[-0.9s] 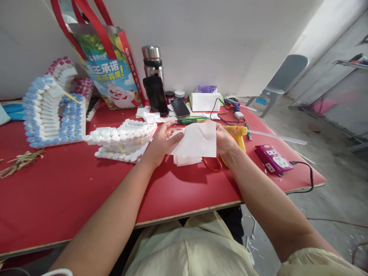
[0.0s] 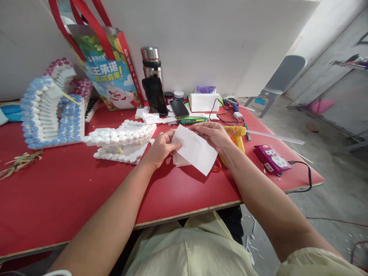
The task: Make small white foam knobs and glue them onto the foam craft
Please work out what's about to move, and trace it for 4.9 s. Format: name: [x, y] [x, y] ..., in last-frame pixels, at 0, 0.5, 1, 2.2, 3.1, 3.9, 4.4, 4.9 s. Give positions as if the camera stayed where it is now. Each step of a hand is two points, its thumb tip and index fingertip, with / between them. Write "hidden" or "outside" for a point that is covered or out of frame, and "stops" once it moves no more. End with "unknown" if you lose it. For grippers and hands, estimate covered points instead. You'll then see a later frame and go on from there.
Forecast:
thin white foam sheet: [194, 150] [195, 150] [195, 145] [195, 152] [195, 153] [196, 156] [193, 151] [191, 143]
left hand: [184, 146]/[186, 136] [184, 144]/[185, 136] [182, 137]/[182, 139] [182, 132]/[180, 144] [175, 131]/[182, 138] [185, 141]/[179, 146] [181, 137]/[179, 142] [179, 137]/[182, 134]
right hand: [195, 128]/[193, 128] [195, 128]/[195, 127] [189, 136]/[185, 135] [193, 138]/[183, 139] [195, 142]/[185, 145] [192, 143]/[186, 149] [187, 138]/[185, 134] [191, 139]/[186, 133]

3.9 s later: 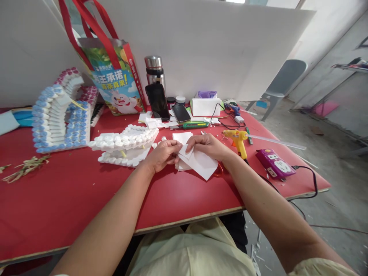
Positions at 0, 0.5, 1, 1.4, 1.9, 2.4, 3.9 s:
thin white foam sheet: [198, 160] [196, 156] [193, 148] [195, 148] [202, 160] [200, 158] [207, 162]
left hand: [187, 145]/[182, 151] [183, 142]/[181, 146] [181, 142]/[184, 139] [180, 141]/[184, 141] [189, 149]/[190, 150] [187, 145]/[185, 146] [187, 147]/[184, 154]
right hand: [195, 148]/[188, 153] [189, 143]/[188, 138] [193, 144]/[188, 137] [201, 146]/[196, 143] [187, 147]/[183, 156] [184, 150]/[184, 155] [190, 147]/[191, 152]

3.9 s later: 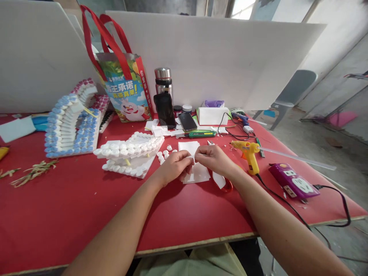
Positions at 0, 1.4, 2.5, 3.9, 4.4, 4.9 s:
thin white foam sheet: [216, 176] [216, 180] [213, 177] [206, 169] [209, 170] [194, 156]
left hand: [194, 159]/[191, 166] [190, 159]/[188, 165] [185, 163]/[189, 166] [192, 151]/[194, 153] [191, 151]/[193, 152] [190, 151]/[191, 152]
right hand: [198, 158]/[198, 163] [195, 160]/[196, 164] [191, 159]/[196, 162] [195, 146]/[195, 154] [191, 154]/[195, 155] [191, 157]/[194, 152]

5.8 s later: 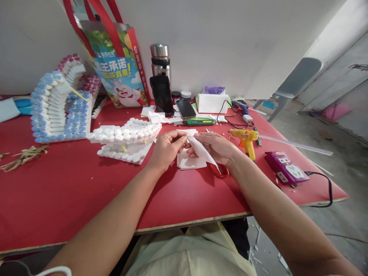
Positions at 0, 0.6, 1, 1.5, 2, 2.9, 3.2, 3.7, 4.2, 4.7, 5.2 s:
thin white foam sheet: [201, 151] [205, 155] [208, 157] [194, 142] [192, 142] [209, 155] [209, 158] [207, 157] [207, 159] [203, 159] [206, 160]

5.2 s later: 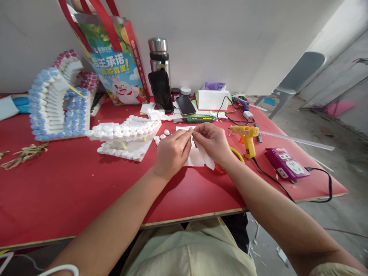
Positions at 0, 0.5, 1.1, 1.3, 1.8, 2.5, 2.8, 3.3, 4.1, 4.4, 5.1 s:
thin white foam sheet: [205, 156] [209, 156] [208, 157] [206, 150] [205, 155] [206, 150] [205, 149] [198, 154] [205, 157] [205, 154] [205, 146]
right hand: [191, 132]/[195, 135] [192, 135]/[194, 137] [190, 135]/[195, 137] [200, 119]/[195, 133] [189, 135]/[197, 136] [194, 131]/[190, 134] [190, 134]/[193, 136] [190, 136]/[192, 139] [192, 137]/[194, 142] [190, 135]/[194, 140] [197, 121]/[189, 136]

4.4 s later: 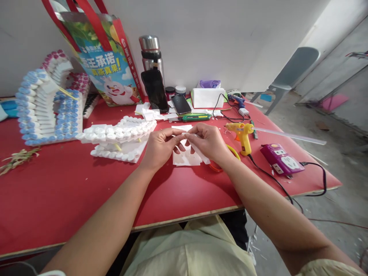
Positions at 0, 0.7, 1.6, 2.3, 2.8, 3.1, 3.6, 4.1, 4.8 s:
thin white foam sheet: [200, 153] [199, 145] [192, 145] [192, 145] [188, 148] [187, 146] stops
right hand: [184, 135]/[189, 139] [191, 121]/[183, 136] [184, 135]/[190, 140] [186, 137]/[188, 141] [186, 137]/[189, 142] [185, 134]/[188, 141] [185, 133]/[189, 138] [184, 136]/[185, 140] [184, 136]/[187, 138]

